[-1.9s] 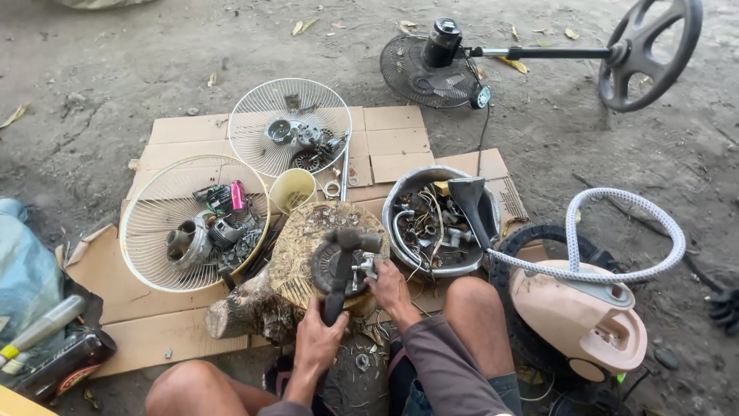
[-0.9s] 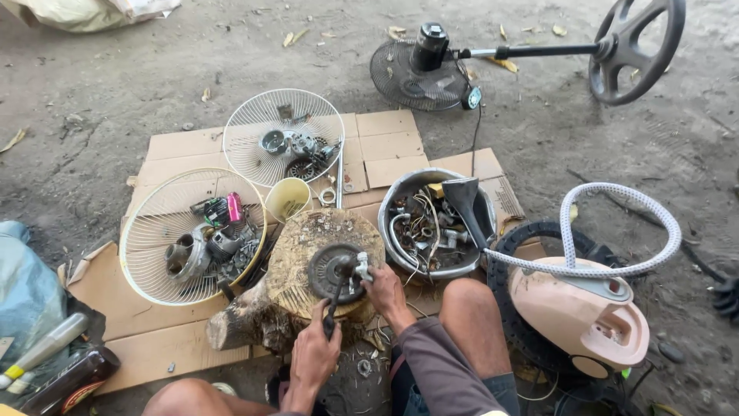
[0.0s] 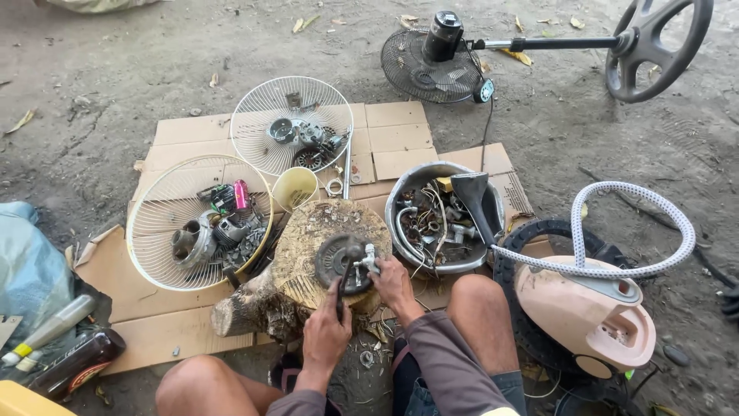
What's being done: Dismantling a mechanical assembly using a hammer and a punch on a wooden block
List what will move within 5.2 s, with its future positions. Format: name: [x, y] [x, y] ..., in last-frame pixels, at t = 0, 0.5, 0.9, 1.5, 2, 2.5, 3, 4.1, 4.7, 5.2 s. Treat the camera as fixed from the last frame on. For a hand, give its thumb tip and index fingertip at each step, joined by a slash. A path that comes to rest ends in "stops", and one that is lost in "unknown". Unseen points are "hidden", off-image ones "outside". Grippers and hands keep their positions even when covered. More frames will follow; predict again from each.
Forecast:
black-handled hammer: [344, 283] [347, 277] [351, 292] [338, 275] [337, 283] [347, 291] [326, 291] [332, 278] [358, 286] [358, 286]
small metal faucet valve: [368, 260] [370, 262] [372, 261] [363, 262] [366, 263] [371, 258] [370, 245] [388, 254] [365, 263] [379, 274]
left hand: [343, 306]/[333, 277] [346, 302]/[336, 276] [342, 322]/[341, 305] [341, 300]/[335, 284] [344, 294]/[340, 287] [343, 317]/[339, 306] [327, 315]/[326, 314] [336, 303]/[320, 286] [278, 246]/[280, 242] [298, 242]/[277, 226]
right hand: [371, 272]/[374, 263] [372, 275]/[375, 262] [377, 274]/[376, 264] [367, 268]/[372, 265] [370, 270]/[376, 268] [378, 265]/[379, 258] [378, 252]/[371, 241] [380, 258]/[391, 249] [358, 262]/[359, 254] [371, 275]/[373, 265]

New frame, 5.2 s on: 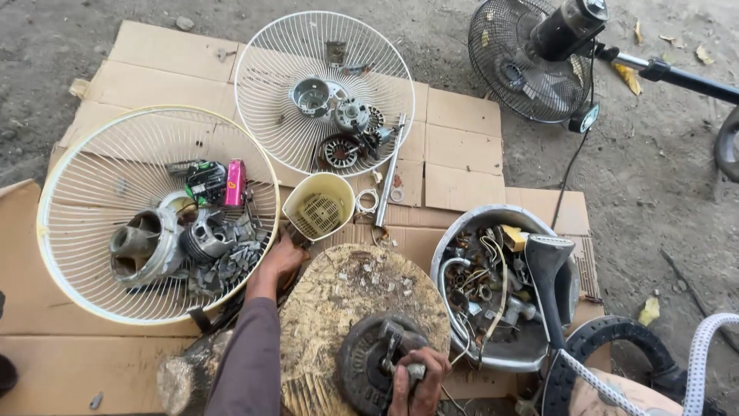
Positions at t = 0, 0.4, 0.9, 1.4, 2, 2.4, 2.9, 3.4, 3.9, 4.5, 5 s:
small metal faucet valve: [415, 372] [409, 359] [418, 334] [476, 377] [507, 347] [518, 348] [522, 354] [508, 351] [515, 355] [495, 348] [476, 340]
long screwdriver with dark handle: hidden hidden [322, 293] [430, 383] outside outside outside outside outside outside outside
left hand: [300, 256]/[277, 224] [283, 262]/[286, 277] [343, 301]/[337, 275] outside/[415, 392] outside outside outside outside outside outside outside
right hand: [402, 367]/[409, 357] [396, 356]/[406, 341] [416, 335]/[404, 322] [475, 367]/[462, 360] [524, 326]/[505, 350] [515, 331]/[509, 341] [524, 334]/[508, 347] [507, 332]/[503, 357] [516, 341]/[504, 363] [499, 328]/[484, 353] [476, 322]/[462, 339]

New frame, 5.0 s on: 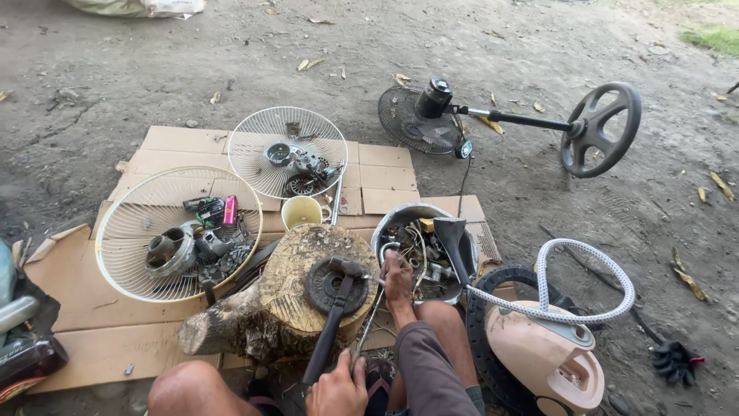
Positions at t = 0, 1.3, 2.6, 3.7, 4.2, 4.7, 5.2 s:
small metal faucet valve: [393, 265] [389, 265] [390, 270] [392, 273] [389, 273] [393, 275] [393, 281]
long screwdriver with dark handle: [361, 339] [337, 317] [322, 317] [342, 321] [341, 321] [343, 323] [346, 329]
left hand: [360, 363]/[348, 353] [323, 341]/[306, 330] [319, 324]/[302, 330] [316, 345]/[329, 323] [311, 350]/[326, 320] [319, 350]/[327, 325] [333, 347]/[332, 326]
right hand: [390, 252]/[384, 267] [375, 269]/[381, 270] [377, 271]/[381, 269] [380, 273]/[384, 277] [369, 277]/[382, 275] [376, 270]/[382, 276] [385, 265]/[386, 266]

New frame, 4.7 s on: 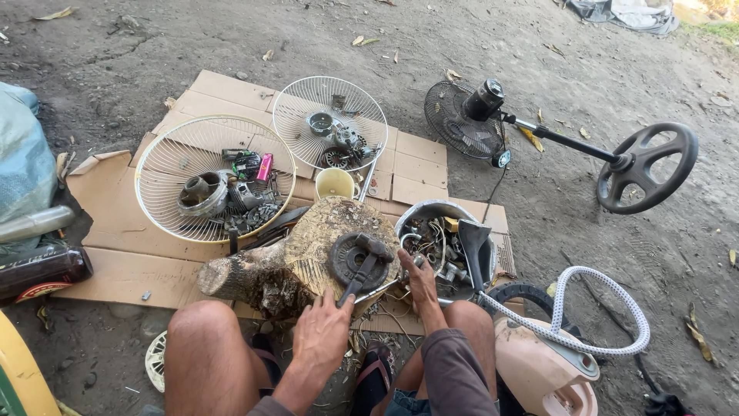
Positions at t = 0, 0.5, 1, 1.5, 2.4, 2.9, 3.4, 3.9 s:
small metal faucet valve: [416, 263] [415, 269] [418, 261] [417, 263] [418, 260] [411, 258] [411, 244] [406, 248]
long screwdriver with dark handle: [363, 298] [366, 304] [362, 302] [357, 300] [351, 297] [340, 282] [334, 264] [328, 270]
left hand: [336, 318]/[346, 296] [351, 317]/[353, 298] [343, 309]/[334, 315] [337, 302]/[328, 318] [342, 311]/[341, 290] [328, 294]/[331, 278] [313, 266]/[315, 254] [311, 279]/[303, 266]
right hand: [402, 255]/[404, 262] [412, 252]/[410, 255] [405, 253]/[407, 266] [403, 253]/[403, 261] [406, 250]/[407, 257] [396, 254]/[398, 259] [394, 246]/[400, 247] [391, 251]/[395, 248]

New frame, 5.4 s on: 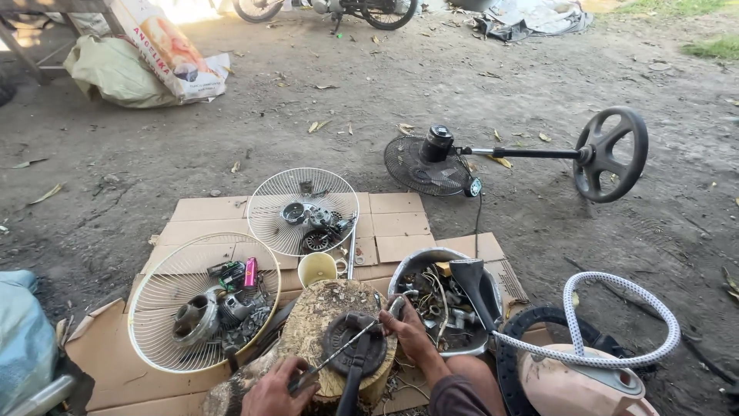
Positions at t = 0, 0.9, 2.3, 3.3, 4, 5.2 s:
small metal faucet valve: [396, 306] [392, 309] [399, 306] [395, 320] [383, 332] [377, 333]
long screwdriver with dark handle: [327, 362] [325, 364] [332, 366] [328, 366] [297, 394] [293, 406]
left hand: [315, 389]/[306, 373] [320, 390]/[303, 371] [323, 385]/[310, 368] [337, 362]/[334, 364] [352, 361]/[353, 360] [354, 355]/[356, 346]
right hand: [383, 315]/[386, 311] [379, 317]/[382, 310] [384, 301]/[390, 306] [379, 316]/[388, 322] [367, 328]/[374, 334] [364, 330]/[366, 332]

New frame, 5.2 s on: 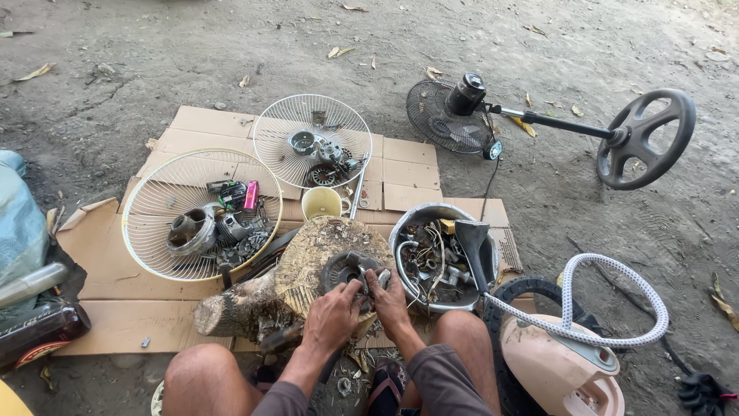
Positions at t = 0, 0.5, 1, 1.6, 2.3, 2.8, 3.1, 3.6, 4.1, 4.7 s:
small metal faucet valve: [382, 278] [379, 279] [377, 281] [376, 281] [374, 281] [397, 271] [409, 269] [379, 274] [368, 281] [368, 287]
left hand: [356, 294]/[359, 287] [365, 297]/[351, 306] [367, 300]/[353, 300] [361, 298]/[352, 302] [351, 299]/[351, 309] [361, 299]/[354, 310] [355, 318]/[351, 327] [357, 288]/[350, 268] [358, 295]/[354, 294] [362, 296]/[358, 306]
right hand: [370, 273]/[371, 275] [365, 276]/[369, 275] [365, 277]/[367, 275] [362, 278]/[365, 275] [359, 280]/[363, 278] [387, 264]/[382, 268] [398, 261]/[394, 266] [378, 266]/[367, 268] [362, 276]/[357, 287] [368, 274]/[363, 287]

